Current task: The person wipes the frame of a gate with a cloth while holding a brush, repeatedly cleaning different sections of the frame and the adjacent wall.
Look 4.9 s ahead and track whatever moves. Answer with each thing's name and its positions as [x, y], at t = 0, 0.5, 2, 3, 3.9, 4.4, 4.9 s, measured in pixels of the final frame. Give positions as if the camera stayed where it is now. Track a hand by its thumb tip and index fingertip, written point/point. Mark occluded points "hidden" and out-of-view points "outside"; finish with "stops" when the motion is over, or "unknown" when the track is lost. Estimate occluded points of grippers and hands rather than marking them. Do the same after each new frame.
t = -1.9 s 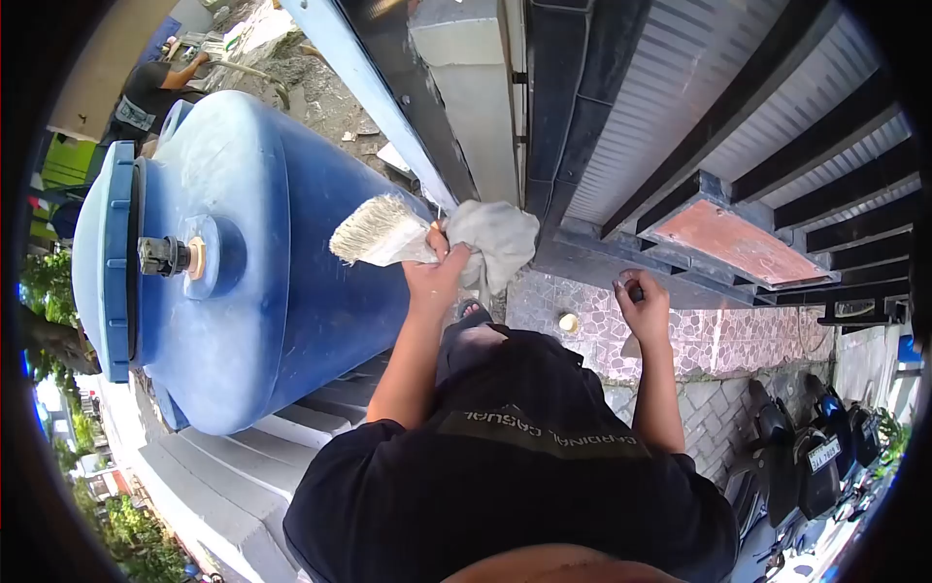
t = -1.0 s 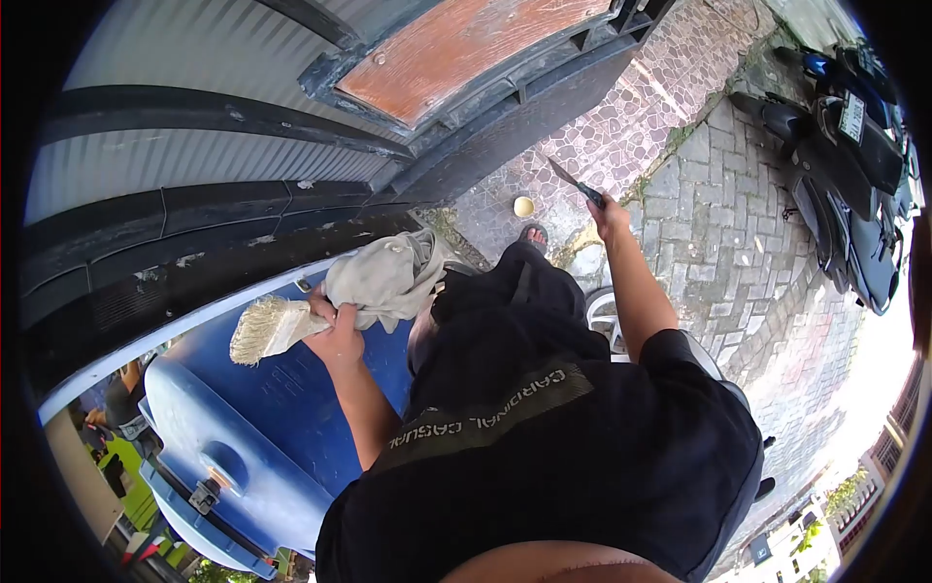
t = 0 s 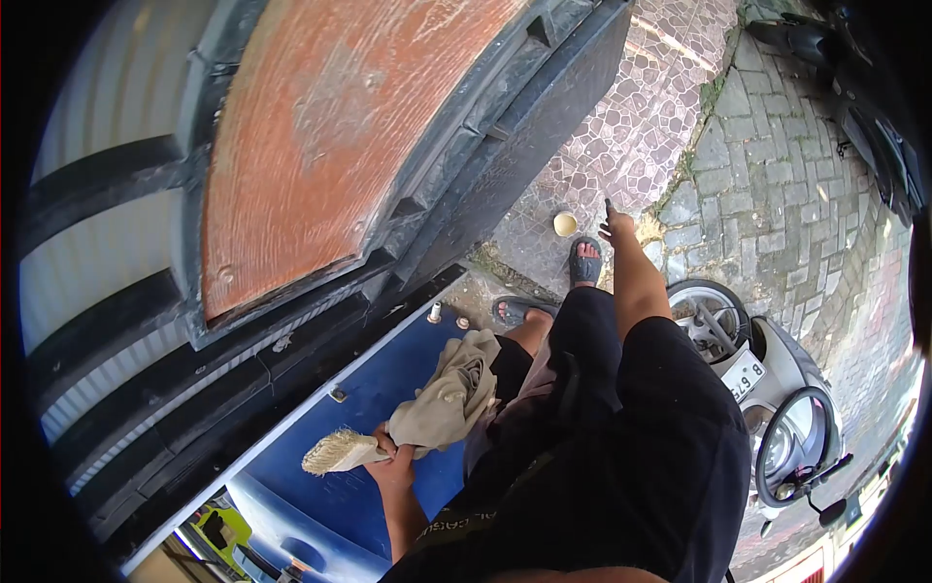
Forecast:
wide paintbrush: [351, 452] [348, 452] [243, 506] [257, 476] [252, 479] [238, 480] [246, 485]
grey cloth: [449, 394] [431, 417] [226, 515] [211, 497] [201, 480] [199, 462] [202, 471]
green-handled scraper: [609, 213] [584, 154] stops
left hand: [409, 442]/[392, 451] [403, 445]/[385, 454] [245, 507]/[244, 497] [261, 479]/[255, 479] [258, 479]/[258, 488] [242, 479]/[246, 487] unknown
right hand: [607, 203]/[606, 213] [564, 252]/[561, 255] [207, 531]/[196, 513] [144, 491]/[119, 475] [149, 473]/[142, 457] [151, 442]/[148, 426] unknown

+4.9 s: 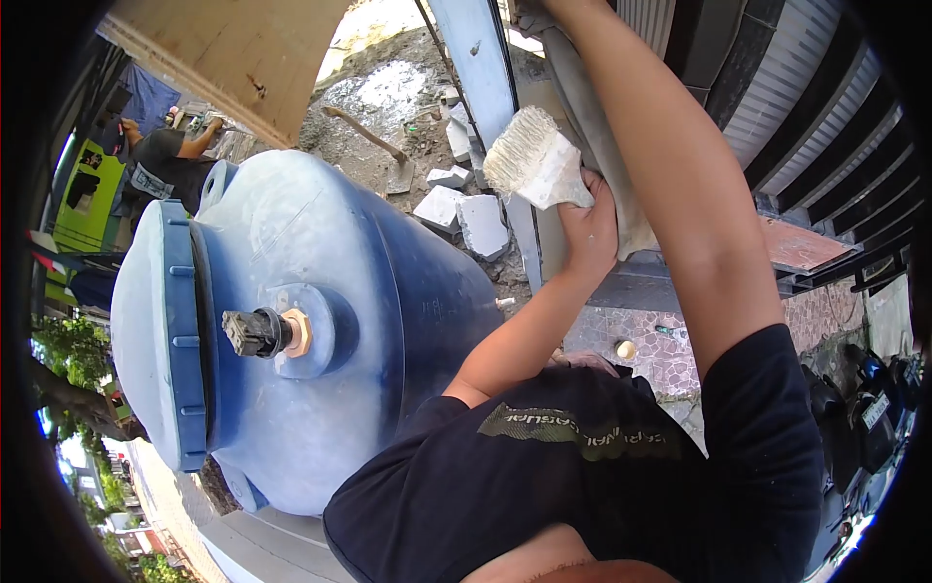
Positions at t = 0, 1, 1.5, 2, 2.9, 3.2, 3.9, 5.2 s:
wide paintbrush: [568, 215] [575, 243] [450, 233] [438, 234] [425, 228] [437, 226] [432, 216] [564, 290]
grey cloth: [599, 156] [588, 163] [578, 207] outside [535, 12] [523, 42] [561, 160] [685, 277]

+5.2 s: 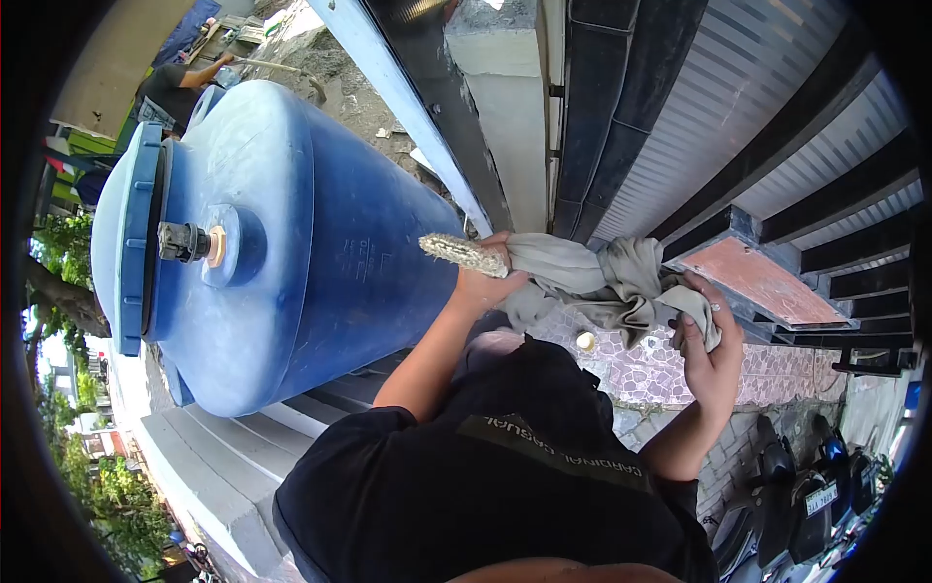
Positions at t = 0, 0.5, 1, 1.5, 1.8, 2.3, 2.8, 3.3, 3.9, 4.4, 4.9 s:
wide paintbrush: [469, 257] [383, 311] [358, 317] [320, 265] [319, 256] [328, 253] [325, 253] [320, 254] [317, 256] [316, 261] [329, 258]
grey cloth: [604, 280] [580, 299] [490, 289] [444, 210] [441, 191] [445, 186] [439, 171] [434, 191] [425, 183] [411, 147] [424, 215]
left hand: [522, 269]/[494, 273] [464, 275]/[440, 296] [433, 272]/[407, 292] [407, 237]/[374, 246] [405, 240]/[368, 240] [402, 246]/[369, 243] [398, 246]/[366, 242] [390, 250]/[357, 245] [383, 247]/[353, 244] [386, 253]/[353, 249] [397, 256]/[363, 249]
right hand: [684, 310]/[691, 282] [705, 371]/[708, 312] [570, 299]/[575, 277] [495, 91]/[523, 73] [502, 42]/[530, 31] [505, 119]/[534, 100] [504, 19]/[537, 5] [497, 107]/[526, 87] [484, 109]/[510, 84] outside [467, 103]/[473, 86]

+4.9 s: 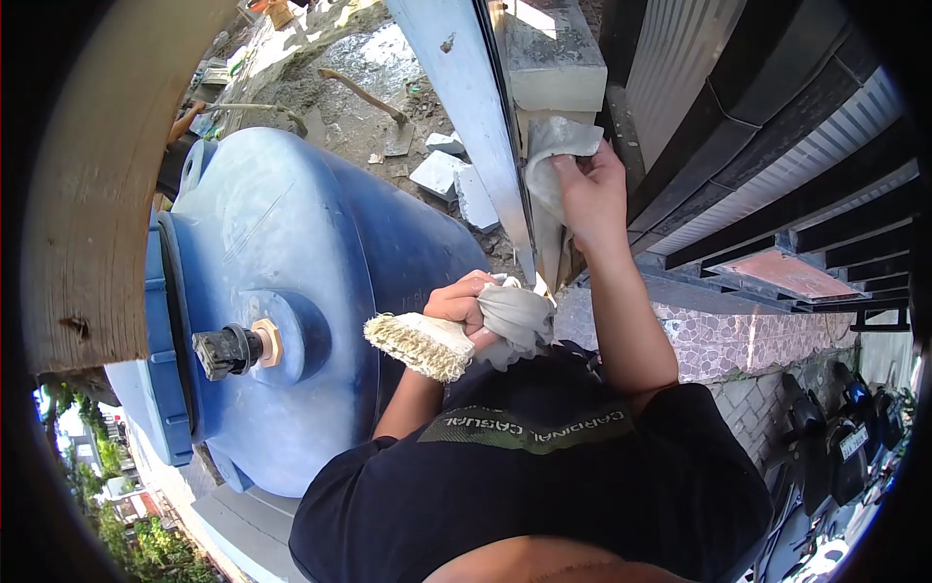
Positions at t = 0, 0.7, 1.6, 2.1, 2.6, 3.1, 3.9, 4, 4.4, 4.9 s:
wide paintbrush: [427, 343] [427, 345] [426, 347] [402, 282] [411, 263] [429, 236] [431, 225] [434, 243] [419, 261] [460, 307]
grey cloth: [532, 284] [538, 277] [529, 300] [498, 256] [514, 245] [525, 241] [535, 237] [539, 240] [541, 261] [571, 265]
left hand: [503, 327]/[466, 326] [501, 325]/[464, 328] [499, 313]/[468, 318] [473, 250]/[454, 270] [476, 234]/[474, 236] [494, 221]/[493, 207] [494, 222]/[491, 210] [499, 231]/[496, 222] [508, 250]/[482, 274] [552, 278]/[507, 288]
right hand: [554, 155]/[554, 133] [583, 168]/[594, 146] [535, 150]/[530, 140] [530, 148]/[519, 154] [542, 144]/[517, 153] [548, 144]/[522, 156] [581, 137]/[534, 150] [621, 158]/[545, 162] [586, 240]/[550, 214] [575, 270]/[581, 224]

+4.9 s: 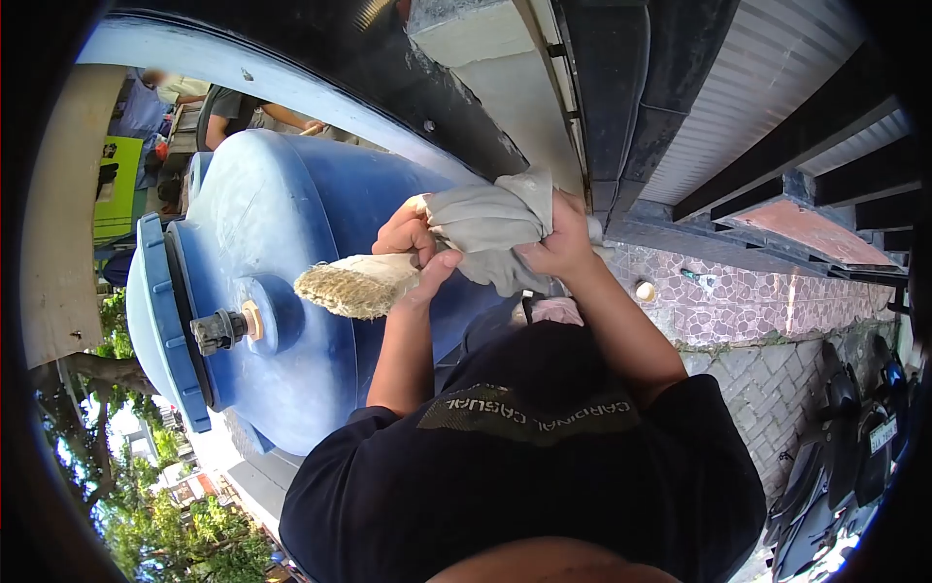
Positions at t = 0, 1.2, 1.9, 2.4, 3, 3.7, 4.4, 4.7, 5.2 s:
wide paintbrush: [367, 281] [429, 355] [450, 343] [344, 367] [386, 264] [408, 197] [405, 188] stops
grey cloth: [495, 227] [552, 287] [619, 293] [542, 226] [450, 195] [460, 179] stops
left hand: [463, 245]/[424, 258] [512, 283]/[507, 303] [527, 322]/[519, 325] [415, 269]/[408, 296] [436, 208]/[421, 214] [445, 183]/[432, 161] [450, 184]/[436, 168] stops
right hand: [507, 232]/[510, 180] [616, 322]/[625, 312] [658, 300]/[633, 275] [574, 355]/[490, 174] [409, 72]/[427, 63] [407, 92]/[436, 83] [420, 85]/[448, 79] [417, 83]/[443, 76] [411, 79]/[427, 69]

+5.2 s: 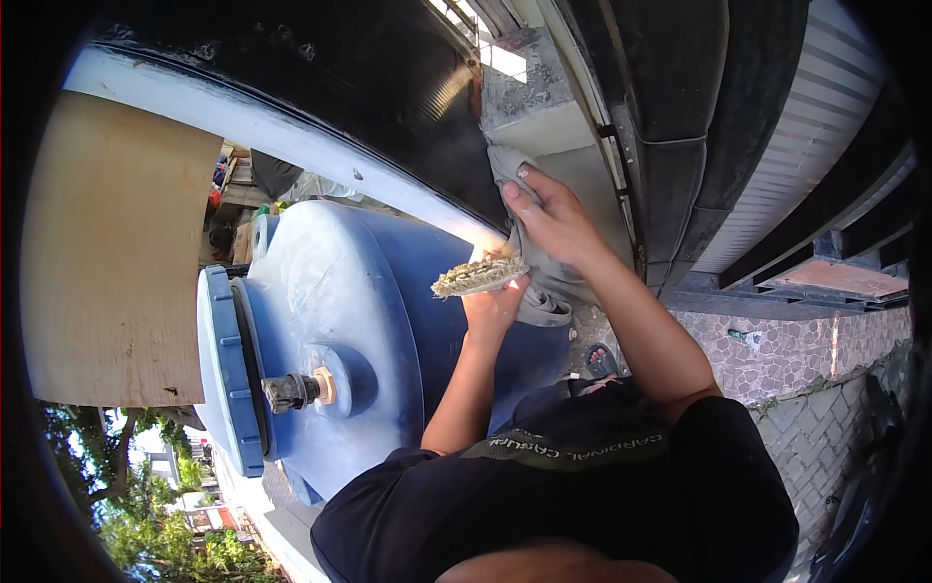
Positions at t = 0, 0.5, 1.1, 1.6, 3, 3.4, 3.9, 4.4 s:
wide paintbrush: [481, 277] [482, 273] [490, 276] [490, 270] [493, 265] [496, 267] stops
grey cloth: [539, 267] [545, 270] [554, 278] [553, 277] [557, 277] stops
right hand: [495, 181]/[501, 165] [505, 188]/[506, 178] [537, 201]/[534, 206] [526, 196]/[533, 196] [530, 200]/[539, 200] [535, 198]/[544, 202] [538, 198]/[537, 206] [537, 206]/[548, 207]

